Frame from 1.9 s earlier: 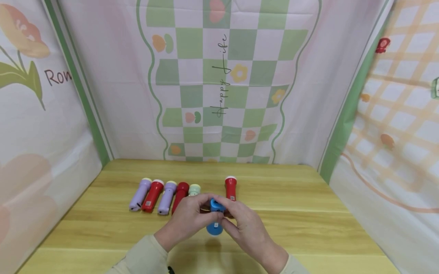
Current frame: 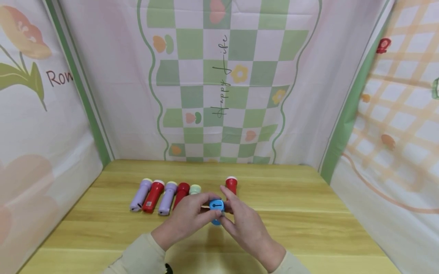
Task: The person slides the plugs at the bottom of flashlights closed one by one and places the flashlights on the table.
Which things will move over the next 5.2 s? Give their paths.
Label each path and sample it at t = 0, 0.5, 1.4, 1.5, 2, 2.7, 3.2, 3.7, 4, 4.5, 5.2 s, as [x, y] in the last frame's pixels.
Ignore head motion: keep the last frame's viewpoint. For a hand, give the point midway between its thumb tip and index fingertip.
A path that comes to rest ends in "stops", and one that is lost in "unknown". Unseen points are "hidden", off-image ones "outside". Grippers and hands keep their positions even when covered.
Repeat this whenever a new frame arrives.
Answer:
blue flashlight: [217, 212] [217, 208] [216, 206] [215, 205] [213, 204] [210, 200] [208, 198] stops
left hand: [231, 206] [230, 207] [229, 207] [229, 208] [228, 209] [225, 216] [221, 214] [219, 214] [218, 215] [217, 216] [227, 206]
right hand: [228, 202] [229, 201] [233, 205] [233, 205] [233, 207] [233, 208] [233, 209] [234, 210] [233, 210] [234, 211] [234, 217]

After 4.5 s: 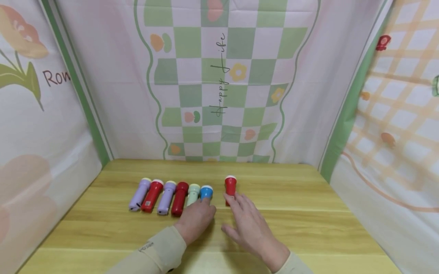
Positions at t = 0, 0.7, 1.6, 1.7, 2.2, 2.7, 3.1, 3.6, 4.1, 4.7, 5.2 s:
left hand: [217, 215] [226, 206] [245, 205] [245, 205] [247, 204] [250, 205] [250, 205] [249, 204] [246, 206] stops
right hand: [233, 210] [233, 216] [239, 215] stops

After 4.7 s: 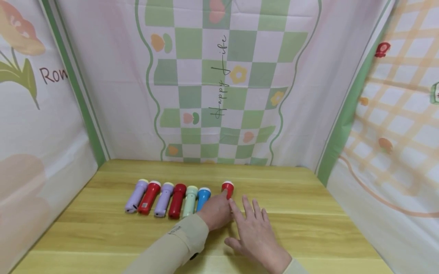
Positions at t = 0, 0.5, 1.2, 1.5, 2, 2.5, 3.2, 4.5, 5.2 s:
red flashlight with white rim: [228, 193] [226, 194] [224, 197] [223, 200] [222, 203] [222, 205] [221, 212] stops
left hand: [242, 208] [241, 208] [237, 205] [237, 204] [235, 202] [232, 202] [232, 210] [234, 206] [236, 204]
right hand: [236, 219] [236, 219] [236, 219] [237, 217] [237, 216] [236, 211] [233, 208] stops

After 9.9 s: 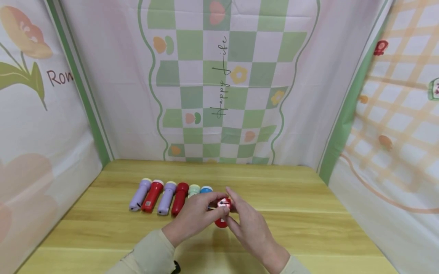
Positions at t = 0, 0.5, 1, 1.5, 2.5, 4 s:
red flashlight with white rim: [223, 212] [225, 205] [226, 207] [224, 205] [221, 200] [219, 197]
left hand: [238, 202] [239, 205] [240, 210] [238, 212] [237, 215] [231, 216]
right hand: [234, 203] [237, 202] [241, 206] [241, 209] stops

